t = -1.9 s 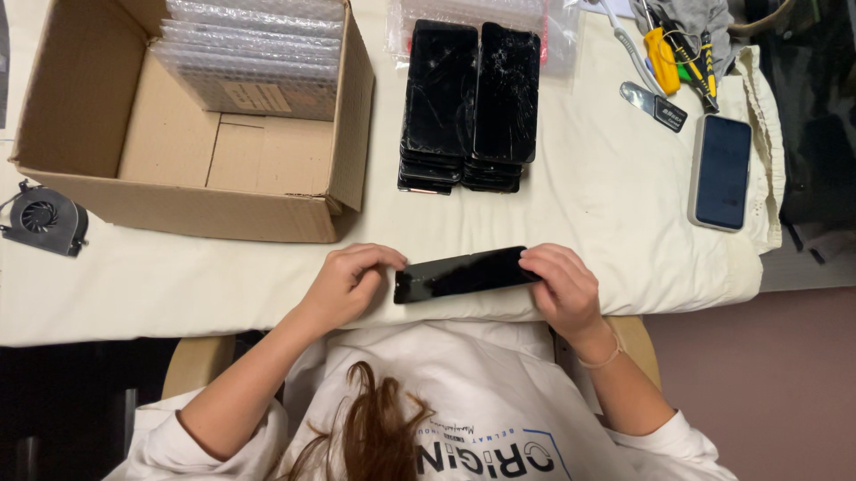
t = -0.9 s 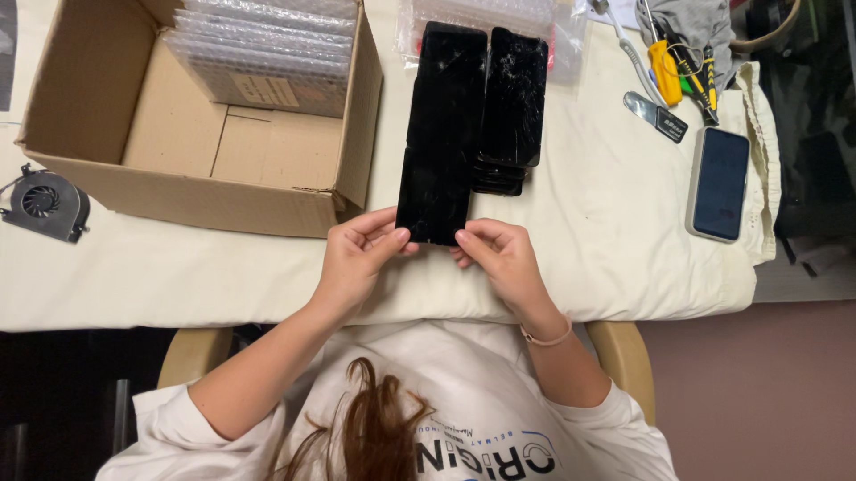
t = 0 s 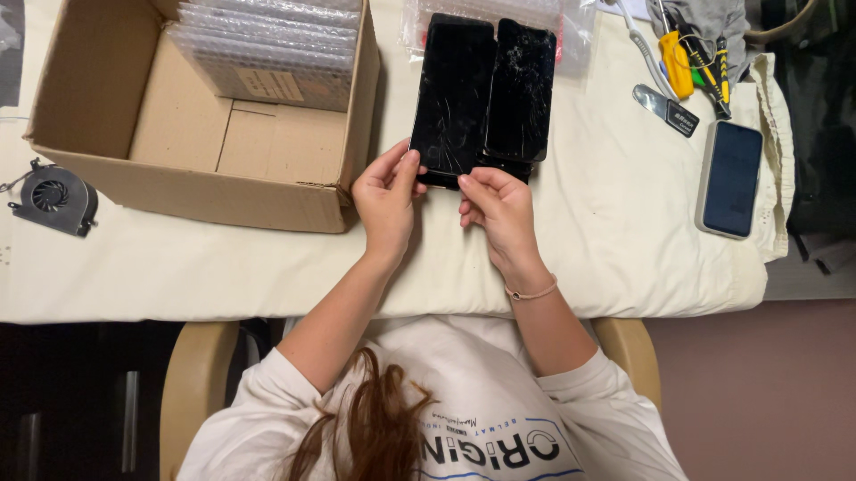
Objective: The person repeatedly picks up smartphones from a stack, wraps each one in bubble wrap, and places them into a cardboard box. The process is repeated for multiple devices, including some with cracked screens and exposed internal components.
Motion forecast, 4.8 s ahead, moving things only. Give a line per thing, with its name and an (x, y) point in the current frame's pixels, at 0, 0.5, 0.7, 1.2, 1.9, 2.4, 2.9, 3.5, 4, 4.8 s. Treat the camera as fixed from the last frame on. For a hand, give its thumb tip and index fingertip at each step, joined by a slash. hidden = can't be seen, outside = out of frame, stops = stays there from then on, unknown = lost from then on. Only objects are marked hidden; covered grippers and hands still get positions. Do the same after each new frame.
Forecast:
cracked black phone screen: (452, 98) (452, 88) (453, 82) stops
phone screen with orange flex cable: hidden hidden hidden hidden hidden hidden (373, 118) (481, 166) (478, 209) (463, 218)
bubble wrap sleeve with square label: (265, 73) (265, 73) (265, 73) (265, 73) (272, 87) (269, 102) (377, 111) (481, 159) (485, 204) (473, 213)
left hand: (414, 153)/(410, 141) (430, 148)/(414, 127) (431, 146)/(414, 125) (419, 207)/(408, 184) (226, 71)/(232, 64) (224, 104)/(220, 99) (261, 82)/(245, 53) (517, 286)/(492, 143) (472, 263)/(473, 149) (447, 275)/(444, 181)
right hand: (462, 177)/(461, 178) (471, 164)/(465, 163) (474, 164)/(467, 160) (461, 183)/(451, 179) (326, 86)/(331, 79) (323, 113)/(327, 111) (500, 88)/(506, 89) (510, 172)/(472, 175) (555, 193)/(547, 167) (535, 217)/(538, 203)

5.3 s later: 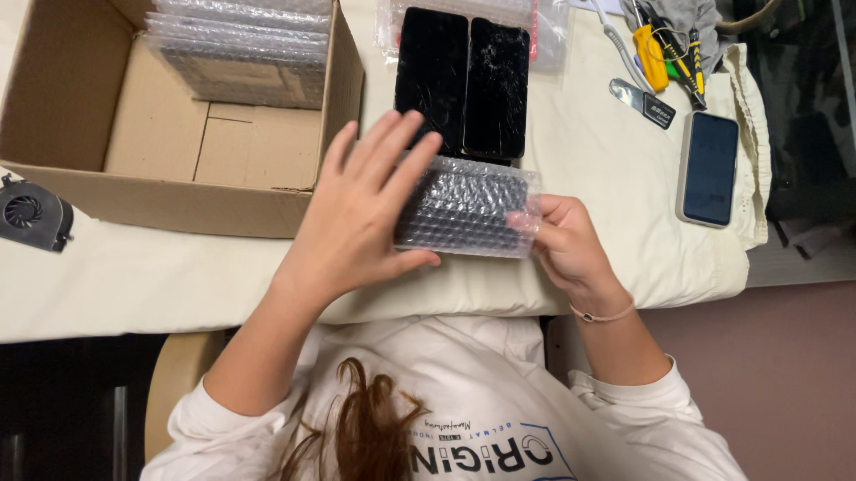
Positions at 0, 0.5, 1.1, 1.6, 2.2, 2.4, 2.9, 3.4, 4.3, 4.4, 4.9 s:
phone screen with orange flex cable: (448, 208) (463, 202) (475, 198) (496, 193) (517, 183) (527, 179) (539, 172) (548, 170) (558, 177) (543, 189) (440, 239)
bubble wrap sleeve with square label: (457, 207) (466, 199) (447, 194) (427, 188) (406, 181) (399, 179) (388, 175) (383, 175) (336, 167) (323, 164) (314, 159)
left hand: (440, 259)/(429, 140) (373, 209)/(374, 194) (352, 203)/(353, 192) (332, 199)/(331, 187) (308, 195)/(309, 185) (301, 194)/(301, 183) (292, 192)/(294, 183) (288, 193)/(291, 184) (238, 195)/(243, 184) (224, 198)/(231, 185) (214, 194)/(220, 181)
right hand: (509, 218)/(514, 225) (539, 214)/(538, 216) (544, 198)/(533, 200) (565, 187)/(556, 191) (586, 178)/(578, 183) (596, 178)/(587, 181) (606, 176)/(609, 185) (615, 175)/(612, 175) (623, 181)/(636, 204) (603, 195)/(616, 210) (510, 252)/(496, 256)

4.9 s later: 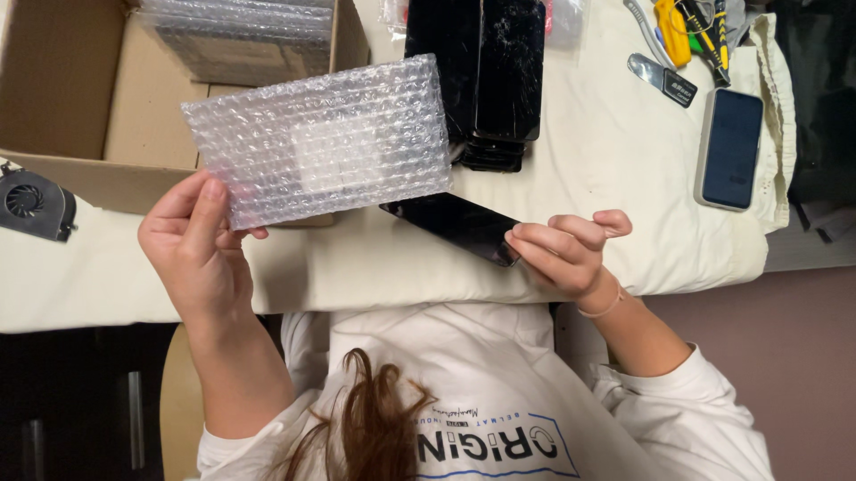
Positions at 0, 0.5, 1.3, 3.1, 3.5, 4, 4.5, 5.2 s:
bubble wrap sleeve with square label: (322, 143) (325, 147) (398, 155) outside hidden hidden hidden hidden
left hand: (219, 181)/(225, 167) (219, 184)/(225, 170) (289, 173)/(287, 157) outside (406, 244)/(408, 196) (398, 247)/(404, 197) (405, 257)/(402, 220) (392, 233)/(407, 222)
right hand: (527, 238)/(511, 242) (522, 198)/(507, 211) (521, 208)/(510, 185) (592, 20)/(602, 33) (501, 241)/(510, 200) (500, 252)/(505, 202) (508, 258)/(509, 230) (526, 230)/(519, 229)

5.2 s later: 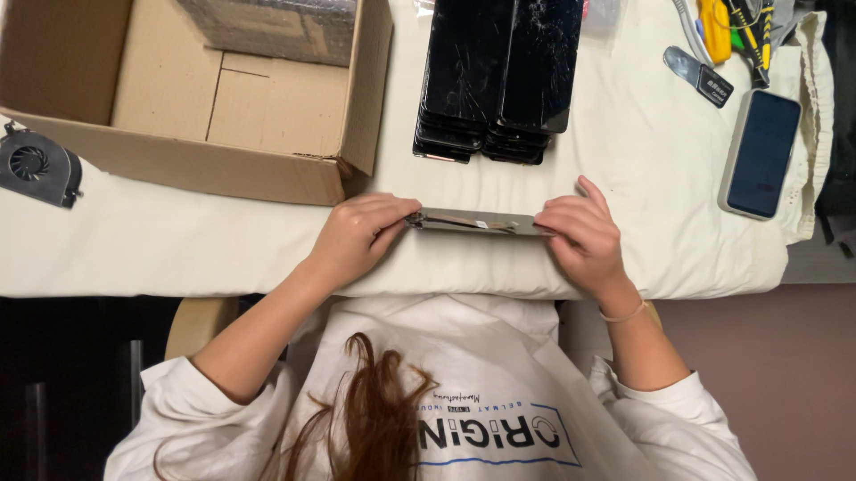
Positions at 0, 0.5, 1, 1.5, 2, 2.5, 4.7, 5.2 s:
phone screen with orange flex cable: (479, 222) (497, 193) (553, 126) (553, 71) (558, 45) (540, 64) stops
bubble wrap sleeve with Made in China label: (267, 29) (267, 29) (267, 29) (267, 29) (267, 29) (267, 29) (359, 48) (536, 140)
glossy black phone screen: hidden hidden hidden hidden hidden hidden (358, 48) (532, 143)
left hand: (405, 218)/(421, 208) (493, 132)/(489, 150) (534, 164)/(552, 181) (523, 140)/(543, 134) (530, 118)/(548, 104) (505, 150)/(524, 128) unknown
right hand: (542, 224)/(536, 222) (481, 277)/(484, 267) (526, 221)/(527, 219) (550, 143)/(547, 151) (556, 104)/(553, 119) (578, 141)/(542, 134) (486, 33)/(486, 31) (522, 172)/(514, 156)

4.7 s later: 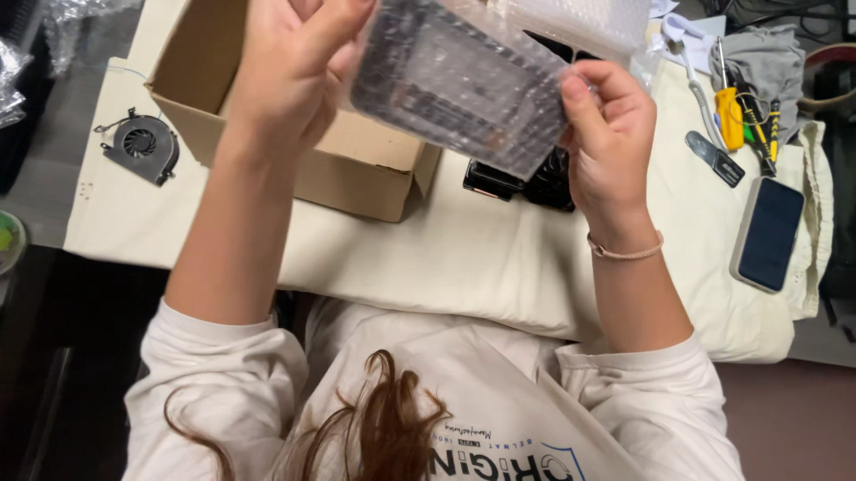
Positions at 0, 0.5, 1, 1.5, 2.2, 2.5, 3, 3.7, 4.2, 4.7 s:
bubble wrap sleeve with Made in China label: (457, 83) (589, 175) (537, 206) (529, 229) (519, 228) (523, 227) (513, 225) (500, 217) (493, 216) (482, 212)
glossy black phone screen: (455, 83) (583, 178) (533, 210) (526, 230) (518, 229) (522, 228) (527, 229) (542, 229) (550, 231) (557, 233)
right hand: (562, 84)/(560, 84) (566, 205)/(559, 192) (599, 226)/(606, 218) (574, 246)/(561, 244) (587, 248)/(580, 251) (584, 242)/(576, 243) (589, 241)/(580, 244) (605, 242)/(592, 241) (613, 240)/(599, 240) (624, 241)/(612, 242)

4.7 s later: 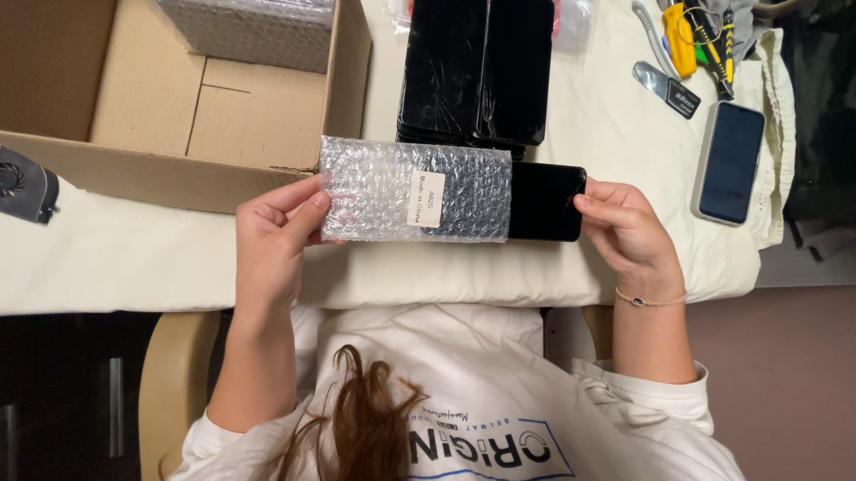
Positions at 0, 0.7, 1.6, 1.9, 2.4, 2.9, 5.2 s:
bubble wrap sleeve with Made in China label: (416, 190) (381, 188) (320, 177) (355, 179) (466, 196) (467, 194) outside
glossy black phone screen: (502, 200) (504, 199) (509, 183) (493, 197) hidden hidden (446, 205)
left hand: (323, 197)/(324, 176) (283, 198)/(284, 176) (222, 193)/(226, 166) (242, 192)/(246, 166) (365, 195)/(369, 174) (367, 195)/(371, 176) unknown
right hand: (572, 199)/(561, 202) (574, 198)/(561, 200) (576, 192)/(562, 192) (556, 198)/(554, 204) (508, 214)/(511, 208) (530, 211)/(534, 216) outside

